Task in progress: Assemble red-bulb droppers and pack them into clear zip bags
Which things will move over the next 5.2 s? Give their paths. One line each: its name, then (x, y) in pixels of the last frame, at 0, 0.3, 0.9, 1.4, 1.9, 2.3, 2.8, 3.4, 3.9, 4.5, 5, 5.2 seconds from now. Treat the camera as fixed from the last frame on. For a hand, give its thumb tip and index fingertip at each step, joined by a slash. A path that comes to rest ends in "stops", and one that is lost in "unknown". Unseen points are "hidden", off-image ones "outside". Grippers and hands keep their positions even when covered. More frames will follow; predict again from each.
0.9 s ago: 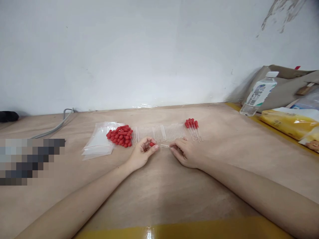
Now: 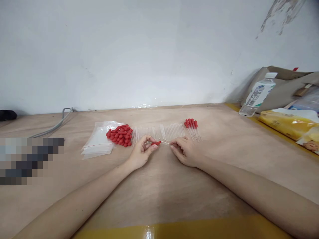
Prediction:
red rubber bulb: (157, 143) (157, 144) (159, 152) (157, 147) (157, 152) (156, 154) (157, 155) (181, 120) (184, 123) stops
clear dropper tube: (168, 143) (169, 146) (170, 150) (170, 147) (169, 151) (169, 152) (168, 154) (187, 129) (188, 131) hidden hidden hidden
clear dropper tube: hidden hidden hidden hidden hidden hidden hidden hidden hidden (181, 131) (175, 129) (168, 142)
left hand: (157, 145)/(154, 143) (160, 147)/(161, 146) (162, 152)/(164, 155) (161, 150)/(162, 146) (163, 154)/(164, 147) (163, 156)/(165, 145) (161, 156)/(165, 145) (162, 156)/(166, 151) (164, 159)/(170, 152) (164, 159)/(170, 152) (160, 152)/(159, 155) (142, 131)/(142, 129)
right hand: (173, 148)/(171, 147) (172, 149)/(170, 148) (173, 150)/(170, 153) (174, 148)/(172, 149) (173, 151)/(172, 154) (170, 152)/(174, 158) (168, 152)/(171, 160) (186, 132)/(190, 136) (185, 128)/(188, 134) (184, 131)/(184, 130) (179, 132)/(179, 134) (176, 145)/(172, 144)

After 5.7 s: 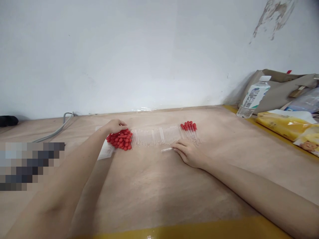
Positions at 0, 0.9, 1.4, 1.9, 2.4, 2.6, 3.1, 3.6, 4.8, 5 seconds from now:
red rubber bulb: (124, 128) (153, 144) (154, 147) (154, 147) (155, 153) (156, 153) (155, 155) (156, 156) (184, 125) (184, 125)
clear dropper tube: (169, 149) (168, 142) (167, 146) (165, 147) (166, 152) (168, 151) (167, 154) (167, 155) (188, 133) (189, 133)
left hand: (128, 129)/(127, 129) (156, 149)/(151, 148) (158, 151)/(158, 147) (157, 149)/(159, 149) (159, 153)/(161, 155) (159, 155)/(161, 153) (160, 157)/(162, 157) (161, 157)/(163, 156) (158, 154)/(160, 149) (158, 154)/(160, 149)
right hand: (176, 149)/(171, 149) (173, 144)/(167, 141) (170, 147)/(166, 147) (167, 150)/(161, 150) (170, 151)/(166, 151) (171, 152)/(168, 151) (168, 154)/(168, 157) (166, 154)/(167, 159) (186, 131)/(190, 138) (186, 131)/(189, 137)

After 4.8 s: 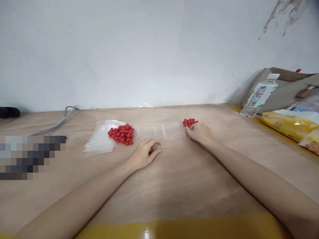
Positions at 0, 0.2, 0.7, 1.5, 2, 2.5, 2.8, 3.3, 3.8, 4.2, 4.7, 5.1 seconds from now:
red rubber bulb: hidden hidden hidden (116, 128) (114, 117) (154, 143) (156, 144) (158, 150) (157, 149) (157, 151) (156, 148) (188, 114)
clear dropper tube: hidden hidden (182, 131) (175, 132) (171, 139) (171, 140) (167, 144) (169, 149) (170, 148) (169, 151) (168, 148) (192, 126)
left hand: (159, 150)/(161, 145) (159, 150)/(161, 145) (159, 150)/(161, 147) (118, 124)/(118, 123) (118, 117)/(116, 116) (159, 146)/(155, 145) (159, 146)/(158, 142) (162, 152)/(163, 153) (162, 152)/(163, 152) (162, 153)/(163, 154) (160, 152)/(160, 145) (156, 143)/(156, 140)
right hand: (188, 128)/(191, 135) (187, 128)/(191, 134) (186, 134)/(189, 138) (176, 140)/(175, 140) (176, 140)/(172, 141) (176, 142)/(171, 141) (172, 147)/(169, 145) (173, 149)/(167, 151) (173, 149)/(170, 148) (171, 150)/(170, 153) (170, 149)/(169, 152) (189, 122)/(191, 128)

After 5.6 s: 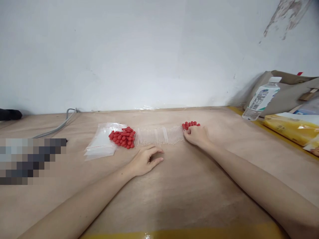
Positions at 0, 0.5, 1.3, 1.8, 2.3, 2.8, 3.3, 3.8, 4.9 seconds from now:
red rubber bulb: hidden hidden (122, 131) (118, 129) (157, 151) (158, 149) (159, 150) stops
clear dropper tube: hidden (182, 134) (178, 139) (174, 142) (173, 143) (169, 147) (170, 150) stops
left hand: (162, 158)/(165, 155) (163, 159)/(169, 153) (127, 130)/(125, 131) (126, 131)/(126, 129) (159, 154)/(164, 152) (162, 152)/(159, 152) (163, 152)/(164, 153) stops

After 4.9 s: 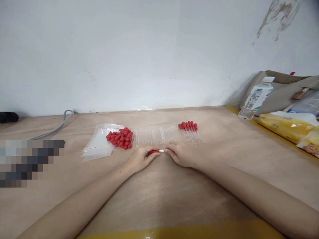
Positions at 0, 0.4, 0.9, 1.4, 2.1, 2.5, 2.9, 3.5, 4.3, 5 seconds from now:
red rubber bulb: (154, 151) (182, 119) (187, 124) hidden hidden hidden hidden hidden hidden hidden
clear dropper tube: (166, 151) (189, 126) (192, 130) hidden hidden hidden hidden hidden hidden hidden
red rubber bulb: hidden hidden hidden hidden hidden (122, 133) (121, 131) (158, 153) (156, 148) (157, 152)
clear dropper tube: hidden hidden hidden (177, 133) (170, 140) (170, 140) (170, 139) (171, 145) (168, 149) (169, 151)
left hand: (159, 153)/(160, 152) (160, 156)/(162, 150) (161, 158)/(166, 154) (161, 158)/(166, 154) (137, 132)/(138, 132) (127, 133)/(128, 132) (123, 131)/(125, 130) (157, 156)/(164, 153) (161, 150)/(161, 151) (162, 154)/(162, 153)
right hand: (167, 151)/(168, 155) (187, 127)/(190, 133) (191, 129)/(195, 134) (180, 132)/(181, 132) (176, 143)/(174, 141) (176, 145)/(172, 140) (176, 145)/(171, 141) (176, 147)/(173, 147) (173, 151)/(168, 151) (173, 152)/(168, 152)

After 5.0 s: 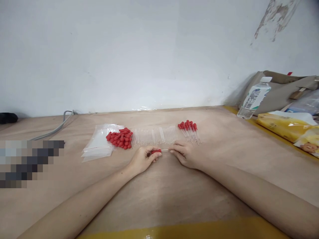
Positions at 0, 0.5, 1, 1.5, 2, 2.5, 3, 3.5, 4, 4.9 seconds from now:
red rubber bulb: (157, 151) (157, 152) (157, 153) (185, 120) (185, 123) hidden hidden hidden hidden hidden
clear dropper tube: (168, 151) (169, 151) (169, 152) (191, 127) (189, 130) hidden hidden hidden hidden hidden
red rubber bulb: hidden hidden hidden hidden hidden hidden hidden (125, 129) (143, 137) (154, 147)
clear dropper tube: hidden hidden hidden hidden hidden (176, 134) (181, 145) (179, 145) (174, 144) (165, 148)
left hand: (162, 153)/(162, 153) (162, 154)/(162, 155) (162, 155)/(163, 155) (159, 155)/(163, 150) (160, 156)/(165, 151) (160, 156)/(165, 152) (136, 129)/(137, 130) (130, 130)/(127, 130) (140, 134)/(142, 133) (158, 150)/(157, 147)
right hand: (172, 151)/(168, 152) (172, 151)/(169, 153) (169, 152)/(169, 155) (188, 128)/(191, 133) (186, 129)/(190, 134) (179, 132)/(179, 134) (185, 147)/(186, 149) (183, 146)/(184, 148) (180, 145)/(177, 146) (170, 152)/(166, 152)

